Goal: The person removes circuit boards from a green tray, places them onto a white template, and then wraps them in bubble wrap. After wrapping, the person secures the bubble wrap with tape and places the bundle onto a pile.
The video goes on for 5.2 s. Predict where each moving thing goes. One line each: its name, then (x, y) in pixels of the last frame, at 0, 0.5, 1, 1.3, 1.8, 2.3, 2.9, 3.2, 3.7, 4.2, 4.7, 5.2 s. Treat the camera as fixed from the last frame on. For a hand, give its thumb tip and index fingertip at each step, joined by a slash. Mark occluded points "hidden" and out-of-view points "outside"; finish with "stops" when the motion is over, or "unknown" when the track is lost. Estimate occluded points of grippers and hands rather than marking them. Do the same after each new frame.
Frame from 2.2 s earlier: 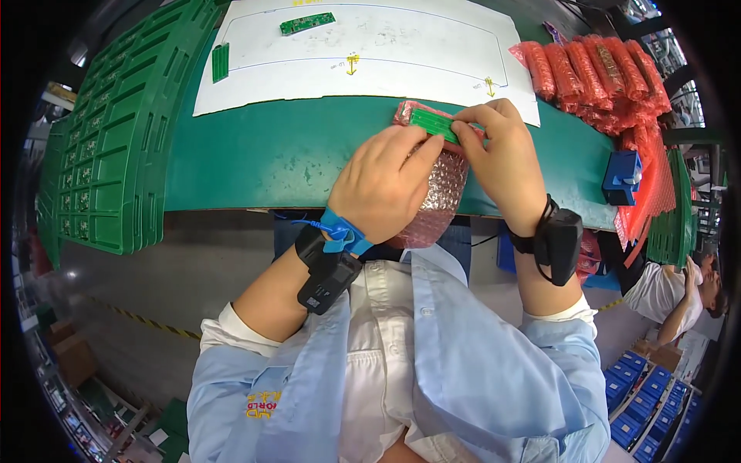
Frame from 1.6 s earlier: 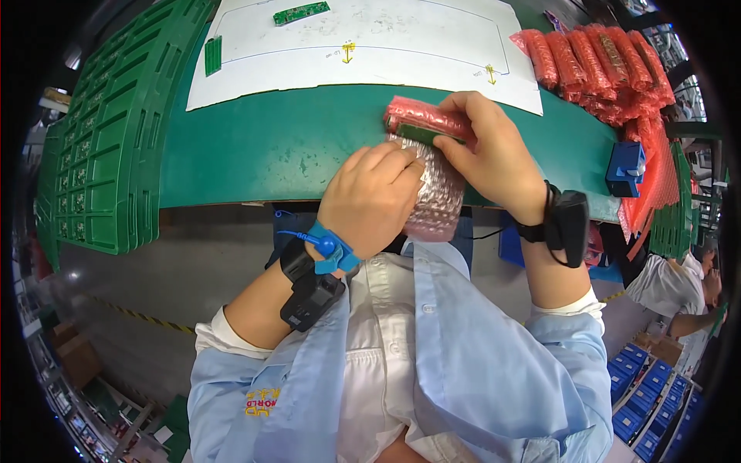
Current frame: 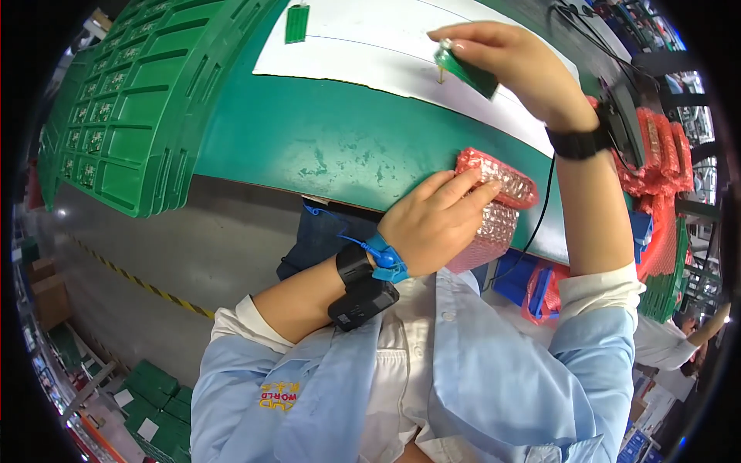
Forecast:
pink bubble wrap strip: (493, 203) (489, 218) (488, 219) (490, 219) (486, 220) (487, 213) (490, 225) (492, 226) (487, 230) (495, 226) (490, 228) (487, 227)
green circuit board: (467, 71) (511, 182) (501, 174) (504, 178) (500, 191) hidden hidden hidden hidden hidden hidden hidden
green circuit board: (296, 23) (296, 23) (296, 23) (296, 23) (296, 23) (296, 23) (296, 23) (296, 23) (313, 42) (464, 103) (505, 184) (506, 187)
left hand: (472, 228)/(474, 214) (468, 221)/(470, 210) (462, 219)/(469, 207) (463, 221)/(472, 211) (457, 223)/(473, 215) (453, 238)/(472, 213) (454, 237)/(472, 221) (460, 233)/(476, 218) (465, 234)/(479, 220) (465, 235)/(476, 224) (453, 234)/(471, 222) (449, 232)/(469, 219)
right hand: (454, 45)/(444, 38) (504, 187)/(512, 150) (495, 195)/(507, 165) (501, 203)/(512, 173) (497, 201)/(499, 171) (501, 186)/(505, 162) (531, 183)/(527, 166) (407, 64)/(401, 36) (323, 60)/(305, 29) (473, 99)/(447, 70) (527, 208)/(531, 195) (518, 195)/(519, 172)

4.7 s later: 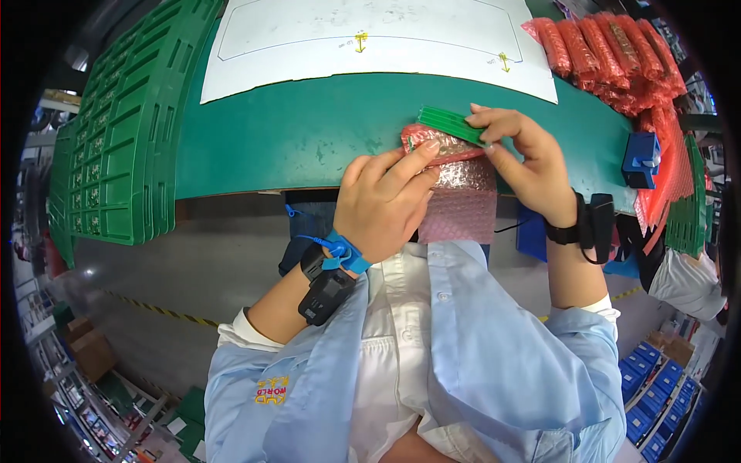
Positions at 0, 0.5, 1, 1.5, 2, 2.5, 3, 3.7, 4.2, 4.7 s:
pink bubble wrap strip: (459, 177) (456, 177) (458, 177) (453, 178) (437, 165) (443, 178) (441, 178) (447, 181) (447, 187) (445, 181)
green circuit board: (452, 125) (457, 128) (458, 129) (448, 138) (459, 171) (443, 146) (441, 151) (443, 140) (439, 148) (441, 170)
left hand: (421, 193)/(435, 175) (417, 192)/(431, 173) (415, 194)/(432, 174) (410, 192)/(430, 175) (405, 197)/(424, 176) (400, 199)/(423, 177) (403, 197)/(425, 170) (431, 173)/(433, 131) (435, 172)/(432, 131) (426, 173)/(428, 118)
right hand: (487, 144)/(486, 128) (475, 133)/(466, 108) (459, 144)/(443, 112) (452, 153)/(440, 121) (453, 116)/(458, 113) (469, 98)/(473, 121) (470, 108)/(475, 126) (474, 149)/(470, 127) (462, 147)/(455, 123) (461, 166)/(449, 127)

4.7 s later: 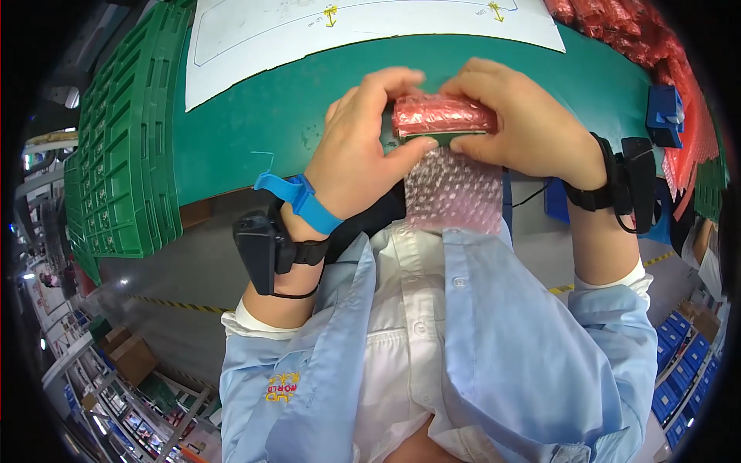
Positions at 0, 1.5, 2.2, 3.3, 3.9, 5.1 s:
pink bubble wrap strip: (449, 150) (450, 85) (440, 94) (417, 78) (412, 83) (409, 86)
left hand: (426, 144)/(419, 83) (427, 110)/(408, 77) (432, 143)/(457, 117) (397, 109)/(398, 98) (395, 112)/(393, 101) (393, 115)/(392, 106)
right hand: (466, 132)/(447, 90) (433, 118)/(444, 60) (470, 100)/(460, 68) (621, 104)/(622, 91) (667, 114)/(665, 126) (678, 164)/(670, 161)

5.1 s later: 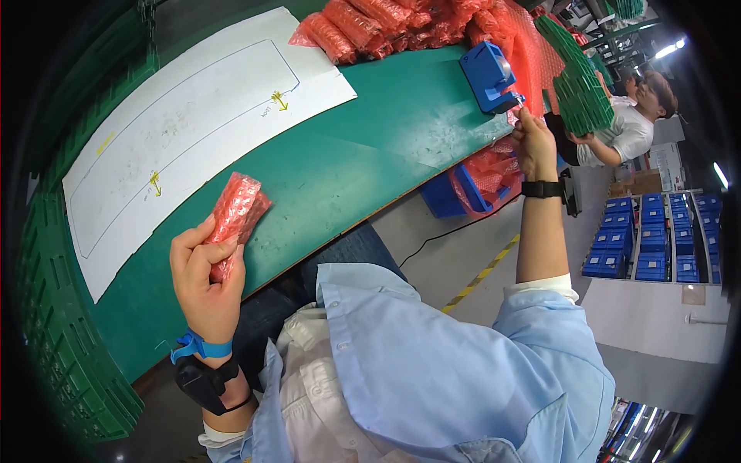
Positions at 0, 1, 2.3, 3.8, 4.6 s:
pink bubble wrap strip: (235, 220) (238, 213) (239, 206) (374, 61) outside
piece of clear tape: (518, 110) (268, 242) hidden hidden hidden
left hand: (236, 251)/(229, 247) (248, 246)/(242, 239) (246, 241)/(222, 203) (237, 253)/(230, 223) (226, 249)/(225, 227)
right hand: (523, 106)/(515, 109) (249, 221)/(251, 233) (259, 216)/(279, 181) (432, 58)/(407, 48) outside

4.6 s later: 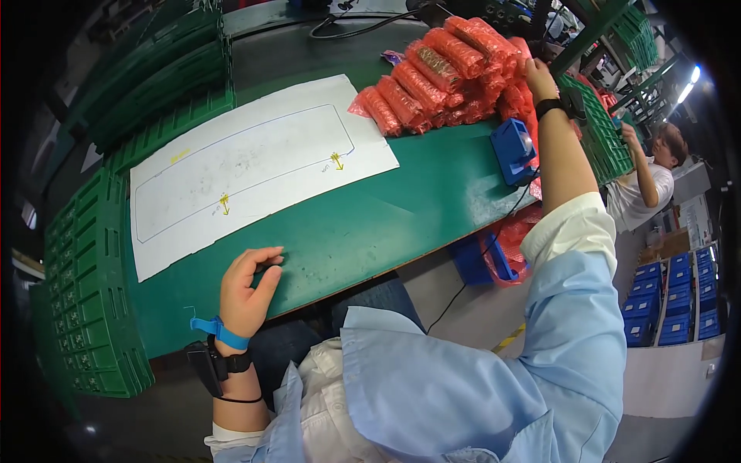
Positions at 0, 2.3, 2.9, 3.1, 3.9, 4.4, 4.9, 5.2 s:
pink bubble wrap strip: hidden (576, 88) (362, 202) (361, 227) (247, 227) (315, 262) (295, 241) (273, 236)
left hand: (277, 269)/(280, 252) (268, 265)/(273, 256) (298, 281)/(280, 233) (332, 286)/(308, 236) (261, 278)/(265, 267) (304, 330)/(292, 331) (310, 322)/(296, 295) (328, 296)/(302, 268)
right hand: (531, 58)/(536, 57) (619, 109)/(614, 110) (331, 363)/(317, 373) (338, 377)/(327, 386) (337, 342)/(319, 317) (342, 210)/(325, 200) (305, 188)/(319, 182) (296, 261)/(288, 226)

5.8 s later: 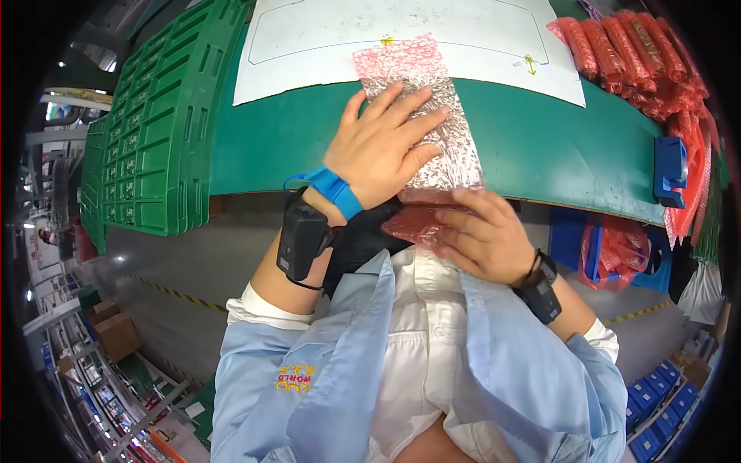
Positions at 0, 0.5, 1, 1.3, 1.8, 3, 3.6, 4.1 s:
left hand: (433, 152)/(444, 113) (435, 164)/(455, 130) (386, 124)/(391, 89) (321, 119)/(326, 96) (67, 202)/(68, 189) (132, 191)/(129, 178) stops
right hand: (446, 252)/(430, 228) (440, 252)/(429, 225) (420, 155)/(412, 105) (419, 156)/(408, 112) (439, 154)/(427, 117) (442, 146)/(433, 113) stops

